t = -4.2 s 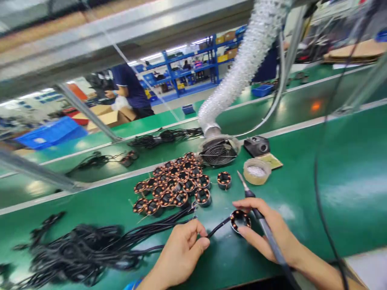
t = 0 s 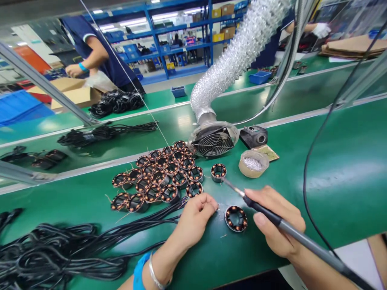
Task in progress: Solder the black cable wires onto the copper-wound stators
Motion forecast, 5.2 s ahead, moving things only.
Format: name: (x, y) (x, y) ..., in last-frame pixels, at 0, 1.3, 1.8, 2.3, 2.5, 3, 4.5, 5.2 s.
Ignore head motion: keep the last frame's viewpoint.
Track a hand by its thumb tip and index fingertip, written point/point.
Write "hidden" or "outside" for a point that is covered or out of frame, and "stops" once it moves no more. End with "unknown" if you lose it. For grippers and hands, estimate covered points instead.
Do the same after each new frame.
soldering iron: (284, 226) (278, 253) (282, 248) (281, 244) (278, 232) (243, 224) (289, 242) (295, 231)
copper-wound stator: (236, 218) (236, 218) (236, 218) (236, 218) (236, 218) (228, 218) (238, 219) (238, 219)
black power cable: (151, 247) (158, 241) (158, 241) (158, 241) (157, 242) (151, 246) (160, 251) (161, 251)
thin silver solder wire: (154, 121) (161, 134) (161, 135) (161, 135) (161, 135) (158, 130) (151, 132) (152, 132)
left hand: (218, 202)/(214, 211) (219, 202)/(217, 213) (219, 202)/(217, 213) (218, 203)/(216, 213) (219, 203)/(216, 213) (221, 211)/(218, 220) (217, 208)/(216, 222) (218, 209)/(217, 223)
right hand: (257, 212)/(247, 194) (256, 238)/(241, 229) (262, 234)/(247, 226) (263, 231)/(250, 218) (258, 218)/(253, 204) (228, 211)/(216, 210) (258, 224)/(247, 207) (263, 225)/(253, 220)

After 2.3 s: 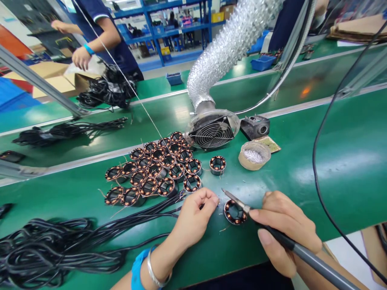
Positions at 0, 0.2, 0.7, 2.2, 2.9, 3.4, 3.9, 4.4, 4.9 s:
soldering iron: (285, 242) (283, 229) (243, 219) (293, 239) (300, 227) (307, 263) (312, 253) (244, 233) (253, 243)
copper-wound stator: (235, 212) (235, 212) (228, 213) (238, 215) (238, 215) (238, 215) (238, 215) (229, 220) (232, 213)
black power cable: (154, 237) (154, 238) (147, 242) (156, 247) (157, 246) (159, 245) (158, 246) (156, 247) (153, 250)
thin silver solder wire: (154, 125) (154, 125) (151, 119) (142, 121) (143, 121) (146, 123) (145, 124) (148, 121) (143, 126)
left hand: (217, 197)/(215, 207) (218, 197)/(215, 207) (220, 205)/(217, 214) (216, 202)/(215, 216) (217, 203)/(216, 217) (218, 205)/(217, 217) (218, 204)/(216, 217) (215, 204)/(215, 225) (223, 210)/(219, 223)
right hand: (265, 227)/(253, 215) (260, 213)/(257, 200) (228, 205)/(216, 205) (260, 219)/(249, 202) (265, 220)/(254, 215) (273, 241)/(257, 234) (273, 229)/(269, 209) (230, 215)/(218, 215) (235, 224)/(224, 219)

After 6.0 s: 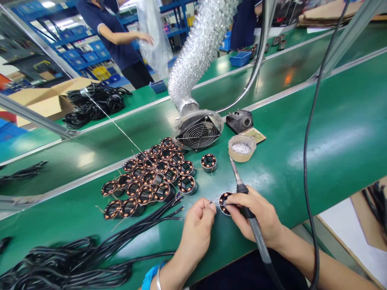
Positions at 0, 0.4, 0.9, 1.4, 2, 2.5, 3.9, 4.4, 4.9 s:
soldering iron: (253, 220) (292, 229) (290, 229) (291, 241) (269, 182) (248, 216) (243, 211) (237, 211) (236, 212)
black power cable: (158, 255) (160, 254) (159, 255) (160, 254) (160, 255) (160, 253) (155, 251) (151, 253) (148, 257)
thin silver solder wire: (128, 137) (129, 136) (130, 138) (131, 138) (130, 138) (135, 132) (134, 136) (136, 135) (149, 131)
left hand: (218, 201)/(209, 215) (218, 203)/(211, 217) (218, 203)/(211, 217) (218, 203)/(212, 216) (217, 203)/(212, 217) (216, 204)/(216, 214) (217, 202)/(219, 207) (214, 205)/(214, 214) (213, 207)/(217, 214)
right hand: (233, 205)/(228, 201) (262, 222)/(245, 210) (261, 221)/(248, 215) (262, 229)/(247, 221) (254, 173)/(250, 161) (230, 206)/(224, 203) (226, 202)/(218, 198) (223, 208)/(210, 199) (223, 210)/(210, 202)

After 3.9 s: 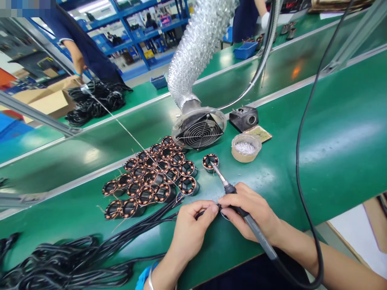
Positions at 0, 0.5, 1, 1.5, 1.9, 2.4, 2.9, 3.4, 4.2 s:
soldering iron: (247, 218) (240, 217) (239, 218) (237, 217) (238, 219) (240, 220) (243, 198) (231, 208) (234, 202)
copper-wound stator: (229, 210) (227, 212) (227, 213) (226, 215) (225, 215) (227, 217) (236, 242) stops
copper-wound stator: (189, 186) (189, 186) (189, 186) (189, 186) (189, 186) (181, 202) (213, 206) (211, 210) (218, 202)
black power cable: (154, 257) (153, 256) (151, 258) (147, 258) (154, 258) (187, 258) (195, 276) stops
thin silver solder wire: (132, 135) (134, 135) (147, 130) (125, 135) (144, 131) (114, 151) (139, 136) (141, 138) (157, 129)
left hand: (218, 206)/(221, 210) (215, 209)/(216, 217) (215, 210)/(218, 218) (208, 209)/(209, 222) (210, 217)/(215, 227) (184, 201)/(186, 190) (200, 199)/(204, 191) (198, 215)/(190, 225) (203, 202)/(203, 215)
right hand: (228, 207)/(220, 203) (225, 213)/(212, 204) (226, 214)/(211, 207) (222, 211)/(210, 207) (220, 214)/(209, 209) (222, 222)/(214, 208) (225, 207)/(217, 191) (216, 227)/(209, 204) (218, 215)/(213, 196)

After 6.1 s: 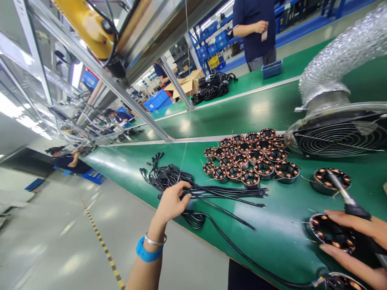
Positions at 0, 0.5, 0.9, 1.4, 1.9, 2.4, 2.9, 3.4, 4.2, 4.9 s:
soldering iron: hidden hidden hidden outside outside (373, 226) (364, 231) (353, 242) (371, 238) outside
copper-wound stator: hidden hidden hidden (341, 231) (335, 222) (335, 222) (335, 222) (332, 222) (328, 221) (339, 224)
black power cable: (203, 200) (221, 209) (130, 173) (288, 216) (292, 211) (248, 198) (246, 198) (245, 197) (241, 196) (241, 195)
thin silver solder wire: (186, 145) (226, 120) (220, 85) (240, 107) (269, 94) (280, 96) (280, 101) (277, 105) (261, 113) (262, 117)
left hand: (189, 195)/(189, 189) (227, 215)/(226, 210) (129, 171)/(138, 170) (279, 220)/(270, 219) (317, 221)/(289, 221) (309, 208)/(302, 222) (299, 202)/(292, 212) (305, 208)/(297, 217) (304, 205)/(294, 210) (302, 203)/(297, 208)

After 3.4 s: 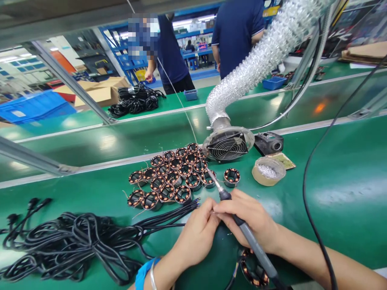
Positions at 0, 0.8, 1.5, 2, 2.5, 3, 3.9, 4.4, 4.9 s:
soldering iron: (244, 227) (251, 217) (294, 214) (291, 213) (291, 215) (287, 217) (287, 249) (288, 252) (286, 252)
thin silver solder wire: (192, 127) (182, 134) (182, 137) (185, 140) stops
left hand: (222, 209)/(220, 220) (222, 207)/(218, 214) stops
right hand: (226, 212)/(216, 211) (233, 206)/(226, 200) (264, 208)/(258, 203) (262, 208)/(256, 204) (264, 209)/(257, 204) (260, 212)/(252, 207) (259, 234)/(248, 222) stops

